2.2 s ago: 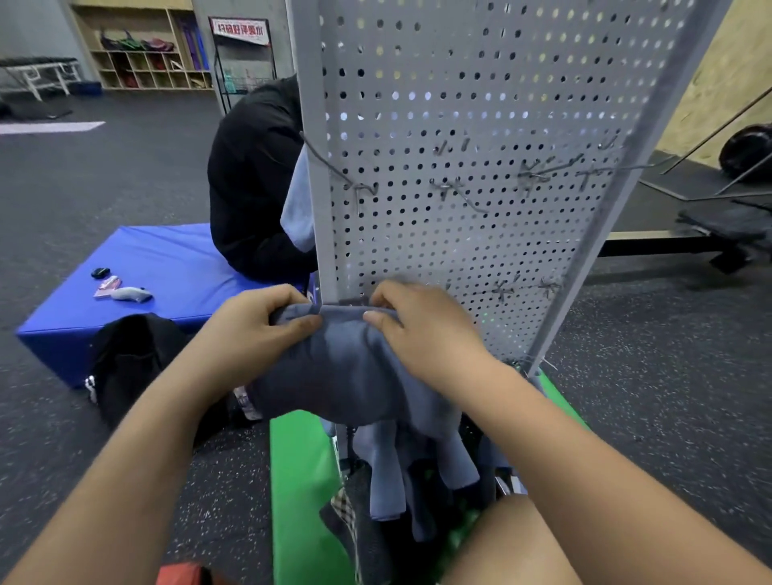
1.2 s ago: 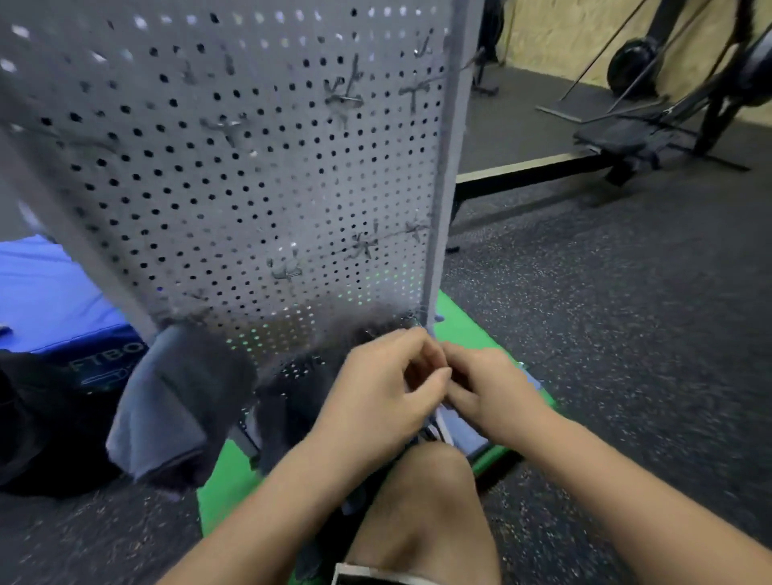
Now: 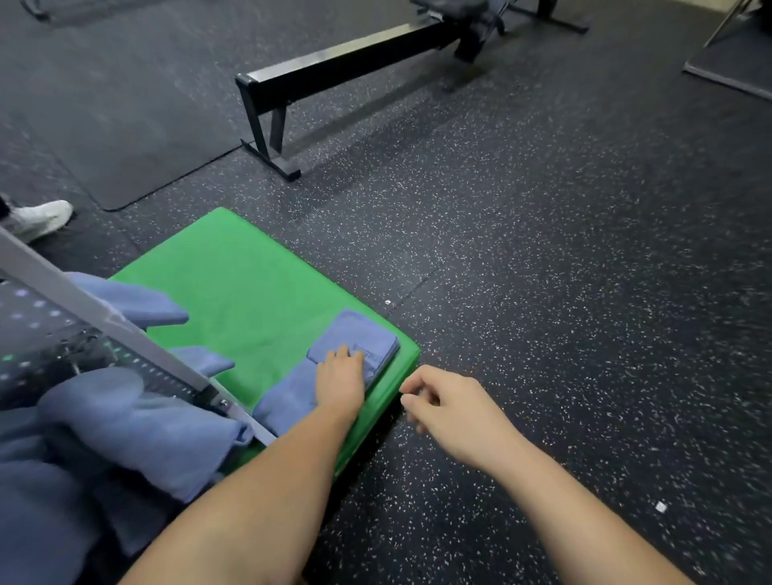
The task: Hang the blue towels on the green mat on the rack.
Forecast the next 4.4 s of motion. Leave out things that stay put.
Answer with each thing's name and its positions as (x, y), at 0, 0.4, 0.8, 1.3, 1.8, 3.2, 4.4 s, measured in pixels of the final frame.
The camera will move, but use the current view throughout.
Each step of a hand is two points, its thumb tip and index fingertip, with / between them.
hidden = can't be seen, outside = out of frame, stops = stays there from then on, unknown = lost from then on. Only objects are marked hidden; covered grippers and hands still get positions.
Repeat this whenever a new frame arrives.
blue towel: (356, 344) (364, 347) (339, 404) outside outside outside outside
blue towel: hidden hidden hidden hidden hidden (333, 418) (331, 398)
left hand: (350, 379)/(354, 364) (364, 353)/(358, 351) (349, 439)/(340, 427) outside unknown
right hand: (408, 396)/(406, 400) (409, 383)/(401, 372) (352, 459)/(372, 430) outside unknown

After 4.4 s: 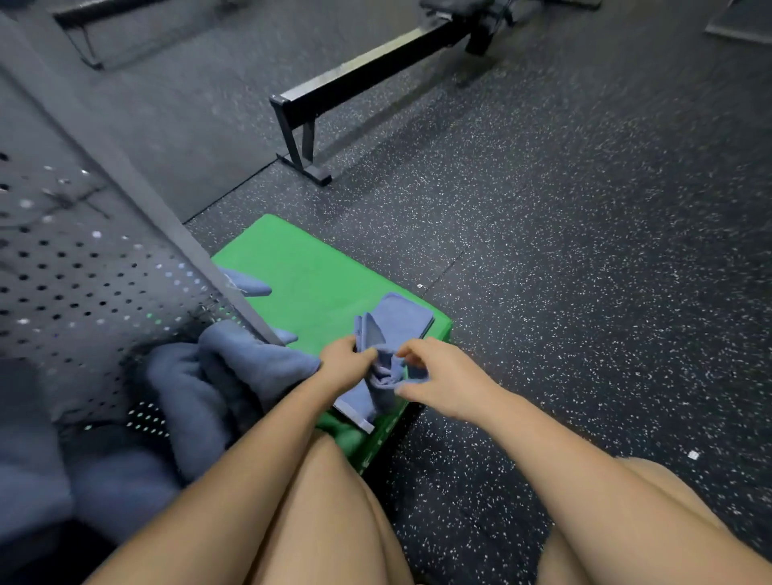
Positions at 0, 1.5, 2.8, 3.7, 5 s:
blue towel: (380, 362) (227, 474) (106, 356) (100, 350) (100, 350)
blue towel: (404, 318) hidden hidden (399, 321) (420, 365)
left hand: (378, 351)/(368, 362) (93, 550)/(17, 547) outside (405, 347)/(410, 342) (413, 345)/(412, 323)
right hand: (396, 391)/(399, 360) (134, 578)/(134, 517) outside (451, 349)/(446, 344) (423, 363)/(429, 333)

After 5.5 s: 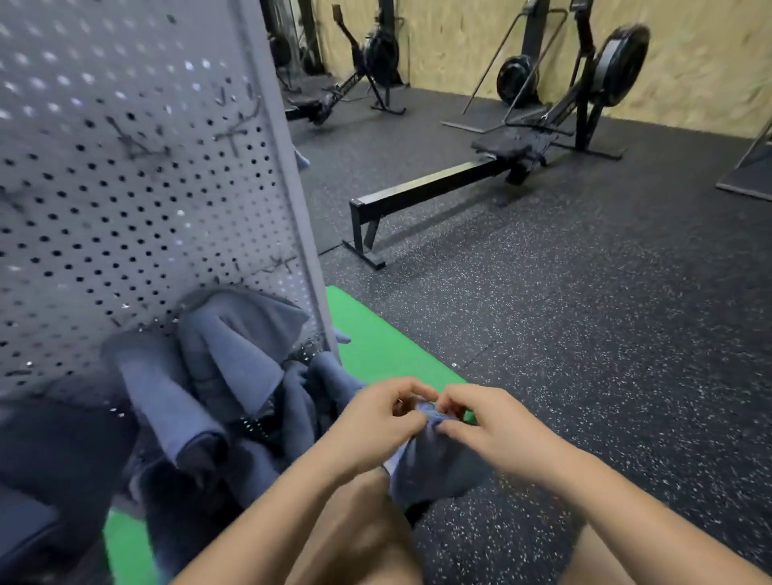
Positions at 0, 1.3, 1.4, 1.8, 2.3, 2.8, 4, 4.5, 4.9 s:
blue towel: (434, 458) (298, 342) (311, 345) (272, 316) stops
blue towel: (401, 438) (401, 438) (401, 438) (401, 438) (408, 434) (405, 442) (451, 395) (492, 414) (449, 465)
left hand: (423, 419)/(439, 406) (270, 288)/(267, 291) (270, 291)/(268, 294) (395, 339)/(391, 335) (432, 433)/(429, 437) (417, 429)/(427, 411) (439, 365)/(436, 359) (447, 407)/(432, 363) (436, 400)/(423, 383)
right hand: (441, 425)/(447, 423) (286, 271)/(294, 274) (293, 275)/(299, 279) (394, 327)/(398, 337) (476, 420)/(472, 422) (468, 426)/(464, 423) (478, 452)/(483, 431) (515, 408)/(515, 400) (457, 412)/(470, 382)

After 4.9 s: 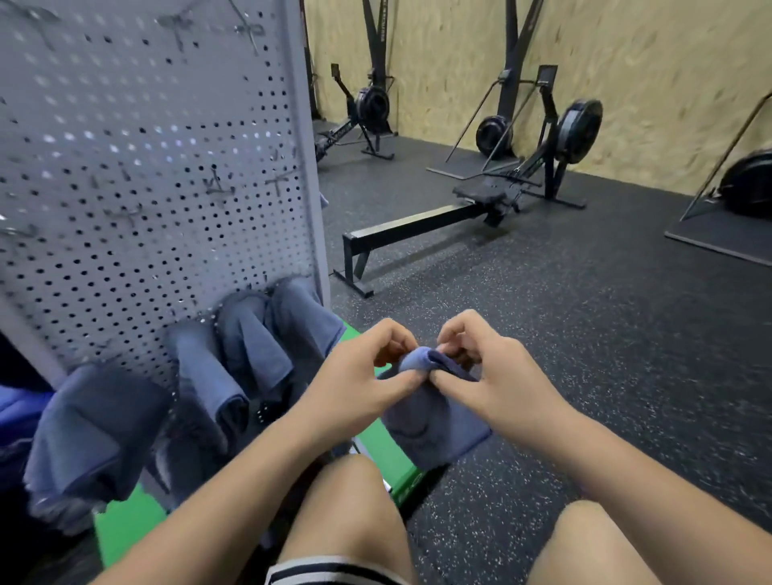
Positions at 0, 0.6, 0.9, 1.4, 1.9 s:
blue towel: (432, 413) (337, 413) (328, 352) (317, 240) (282, 192)
left hand: (423, 367)/(414, 356) (337, 345)/(327, 333) (314, 316)/(300, 309) (292, 196)/(291, 185) (273, 144)/(268, 137)
right hand: (437, 376)/(446, 353) (354, 354)/(361, 345) (336, 311)/(342, 301) (325, 188)/(329, 185) (294, 139)/(290, 138)

